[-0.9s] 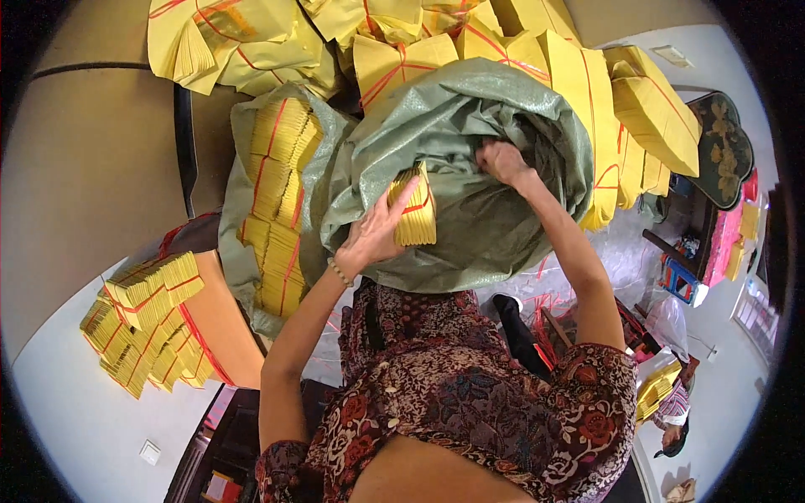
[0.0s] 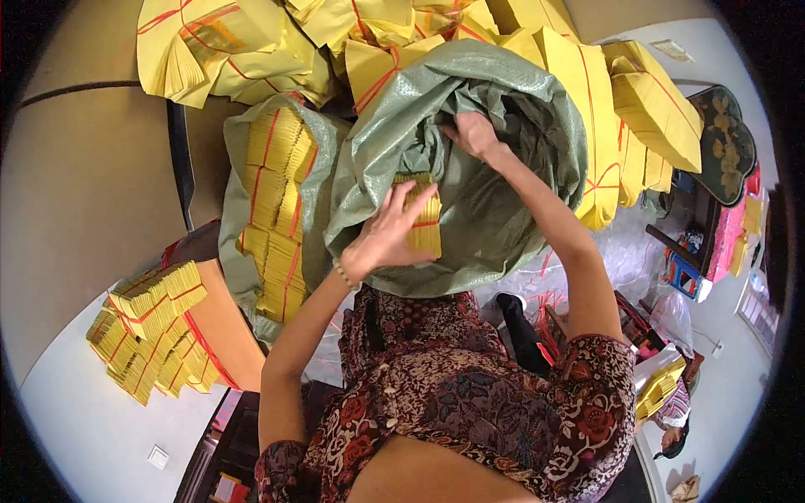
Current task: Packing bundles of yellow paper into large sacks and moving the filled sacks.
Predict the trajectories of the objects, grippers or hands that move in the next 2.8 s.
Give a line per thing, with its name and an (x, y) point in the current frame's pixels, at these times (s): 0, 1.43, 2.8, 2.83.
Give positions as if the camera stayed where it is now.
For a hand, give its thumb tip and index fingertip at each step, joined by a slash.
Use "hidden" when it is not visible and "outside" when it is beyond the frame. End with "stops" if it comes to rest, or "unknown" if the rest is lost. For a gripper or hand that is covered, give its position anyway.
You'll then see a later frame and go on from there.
yellow paper bundle tied with red string: (416, 218) (403, 215) (399, 201) (397, 200)
large green woven sack: (458, 169) (447, 171) (437, 176) (434, 176)
left hand: (428, 246)/(433, 185) (393, 165)/(392, 162) (350, 265)/(349, 257) (350, 268)/(350, 260)
right hand: (445, 134)/(453, 122) (451, 158)/(455, 131) (418, 232)/(380, 183) (416, 230)/(380, 182)

